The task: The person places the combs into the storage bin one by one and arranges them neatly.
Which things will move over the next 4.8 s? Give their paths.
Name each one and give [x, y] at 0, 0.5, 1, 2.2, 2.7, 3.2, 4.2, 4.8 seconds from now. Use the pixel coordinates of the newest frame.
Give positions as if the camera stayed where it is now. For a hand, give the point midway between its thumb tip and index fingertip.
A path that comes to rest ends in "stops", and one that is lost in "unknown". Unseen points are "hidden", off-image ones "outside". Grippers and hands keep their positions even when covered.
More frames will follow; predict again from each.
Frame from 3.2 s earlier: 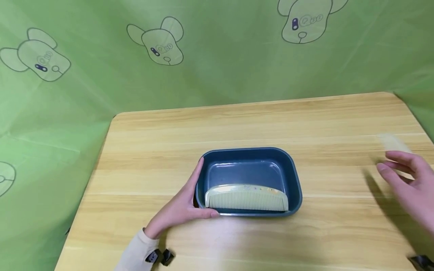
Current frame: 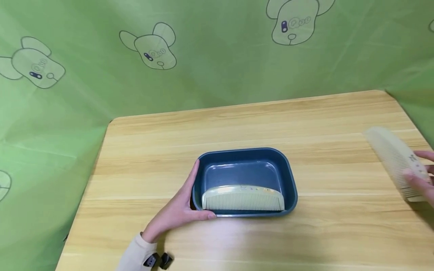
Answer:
pale cream plastic comb: hidden [386, 153] [375, 152] [335, 155] [316, 160] [301, 166] [268, 181] [251, 189]

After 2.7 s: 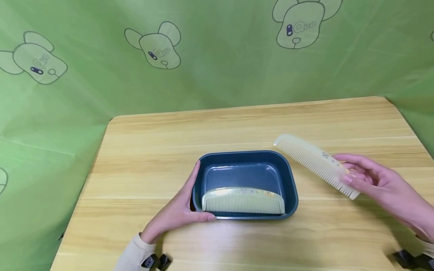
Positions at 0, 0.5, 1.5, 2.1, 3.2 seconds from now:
pale cream plastic comb: [317, 164] [302, 169] [269, 183] [252, 192] hidden
right hand: [348, 167] [335, 170] [301, 180] [283, 185] unknown

